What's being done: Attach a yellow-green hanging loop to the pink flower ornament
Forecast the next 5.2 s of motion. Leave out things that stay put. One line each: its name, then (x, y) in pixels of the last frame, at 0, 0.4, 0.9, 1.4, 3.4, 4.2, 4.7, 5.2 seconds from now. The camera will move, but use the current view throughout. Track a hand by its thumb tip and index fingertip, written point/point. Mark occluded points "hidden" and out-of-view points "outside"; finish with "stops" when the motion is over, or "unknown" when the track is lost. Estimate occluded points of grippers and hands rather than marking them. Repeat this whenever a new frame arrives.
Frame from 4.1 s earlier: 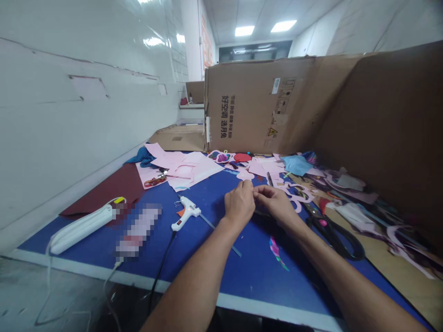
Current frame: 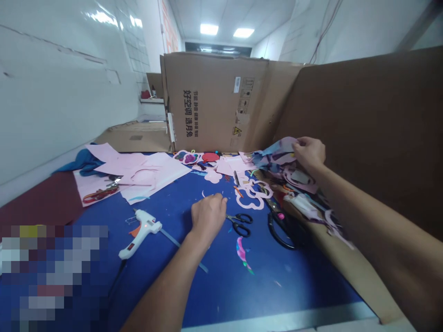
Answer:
pink patterned fabric offcut: (284, 155) (289, 153) (286, 165) (308, 167) (293, 173) stops
square pink sheet: (229, 165) (229, 165) (229, 165) (229, 165) (224, 161) (229, 151) (244, 145) (243, 160)
stack of pale pink sheets: (230, 167) (230, 167) (230, 167) (230, 167) (225, 164) (230, 148) (248, 135) (241, 148)
left hand: (223, 199)/(221, 206) (224, 198)/(223, 206) (222, 198)/(221, 207) (223, 198)/(220, 208) (227, 202)/(226, 210) (229, 204)/(229, 209) (225, 200)/(225, 208) (220, 193)/(220, 201)
right hand: (294, 144)/(294, 143) (304, 148)/(304, 147) (299, 162)/(301, 160) (325, 171)/(325, 166) (232, 167)/(232, 162) (237, 161)/(235, 161) (255, 150)/(254, 149) unknown

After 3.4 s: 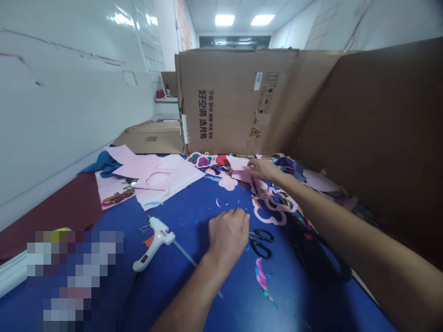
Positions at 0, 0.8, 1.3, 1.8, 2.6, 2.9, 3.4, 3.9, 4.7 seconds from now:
square pink sheet: (240, 167) (245, 155) (265, 152) (265, 170) (264, 218) (264, 214) (271, 194) (265, 223) (247, 208)
stack of pale pink sheets: (241, 170) (247, 152) (271, 140) (262, 156) (244, 191) (240, 188) (232, 197) (254, 187) (283, 175)
left hand: (244, 216)/(243, 224) (247, 218)/(246, 222) (241, 213)/(242, 220) (236, 204)/(236, 214) (231, 198)/(231, 193) (231, 198)/(228, 194) (220, 194)/(217, 188) unknown
right hand: (249, 172)/(248, 166) (254, 165)/(252, 165) (277, 155)/(275, 155) unknown

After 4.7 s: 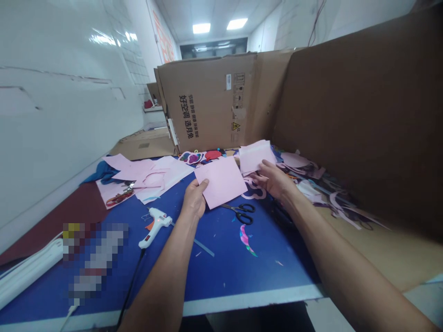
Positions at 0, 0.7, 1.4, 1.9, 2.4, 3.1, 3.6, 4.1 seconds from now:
stack of pale pink sheets: (256, 157) (262, 164) stops
left hand: (211, 178)/(208, 176) (208, 177)/(206, 174) (212, 179)/(208, 178) (218, 183)/(216, 184) (217, 181)/(216, 181) (217, 181)/(215, 178) (217, 181)/(215, 180) (209, 176)/(210, 178)
right hand: (256, 165)/(258, 160) (243, 178)/(242, 173) (241, 175)/(246, 176) (241, 178)/(243, 176) (238, 181)/(241, 181) stops

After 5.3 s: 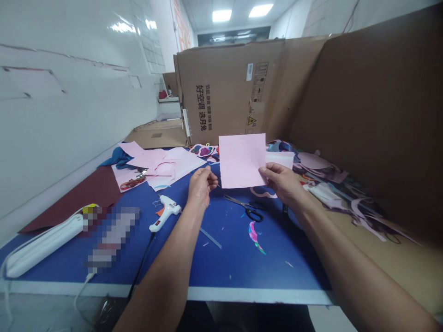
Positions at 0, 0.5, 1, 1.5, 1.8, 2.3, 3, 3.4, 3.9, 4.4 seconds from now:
square pink sheet: (242, 160) (242, 161) (241, 162) (241, 163) (237, 167) (233, 169) (205, 156) stops
small black scissors: (248, 208) (248, 208) (248, 208) (248, 208) (248, 208) (248, 208) (248, 204) (251, 192) (263, 170) (268, 168)
left hand: (212, 164)/(210, 173) (211, 165)/(209, 174) (220, 171)/(216, 170) (223, 170)/(219, 172) (230, 173)/(227, 172) (231, 176)/(228, 172) (207, 165)/(200, 158) stops
right hand: (258, 169)/(263, 173) (258, 170)/(263, 172) (257, 170)/(262, 172) (257, 171)/(261, 172) (255, 173)/(258, 174) (252, 174)/(255, 175) (253, 214)/(253, 207) (255, 198)/(255, 193) (255, 174)/(259, 173) (267, 162)/(261, 168)

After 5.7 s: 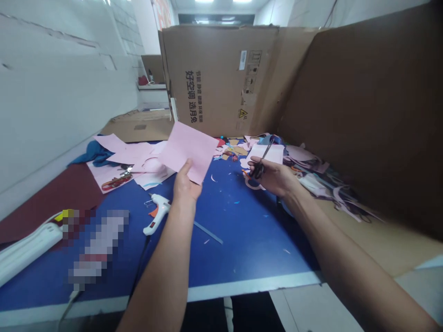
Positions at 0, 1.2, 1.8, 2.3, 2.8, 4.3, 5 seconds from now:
square pink sheet: (188, 152) (206, 152) (213, 153) (220, 158) (238, 167) (224, 154) (196, 151)
small black scissors: (261, 162) (256, 165) (256, 164) (261, 155) (268, 154) (271, 151) (246, 161)
left hand: (193, 160)/(188, 154) (201, 161)/(196, 154) (208, 163)/(202, 156) (219, 166)/(214, 163) (233, 174)/(230, 170) (223, 166)/(218, 162) (203, 161)/(198, 157)
right hand: (258, 162)/(253, 160) (248, 168)/(246, 162) (250, 163)/(247, 162) (250, 164)/(253, 155) (255, 161)/(259, 152) (260, 157)/(260, 150) (253, 163)/(238, 163)

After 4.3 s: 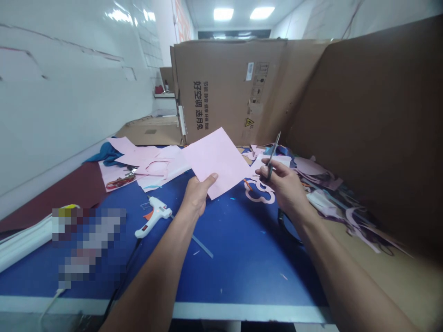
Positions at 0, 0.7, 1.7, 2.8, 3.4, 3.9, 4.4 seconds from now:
square pink sheet: (216, 162) (188, 157) (187, 158) (222, 202) stops
small black scissors: (270, 161) (244, 171) (242, 176) (241, 177) (239, 179) (240, 179) (226, 181)
thin yellow-green loop string: hidden hidden hidden (225, 168) (222, 176) (226, 172) (219, 177)
left hand: (220, 174)/(216, 170) (201, 167)/(197, 163) (196, 167)/(190, 160) (217, 173)/(216, 172) (214, 173)/(213, 177) (222, 173)/(219, 175) (221, 176)/(222, 180)
right hand: (259, 167)/(261, 160) (249, 174)/(236, 172) (244, 185)/(245, 172) (245, 183)/(241, 170) (243, 186)/(237, 172) (244, 184)/(240, 171) (236, 193)/(230, 177)

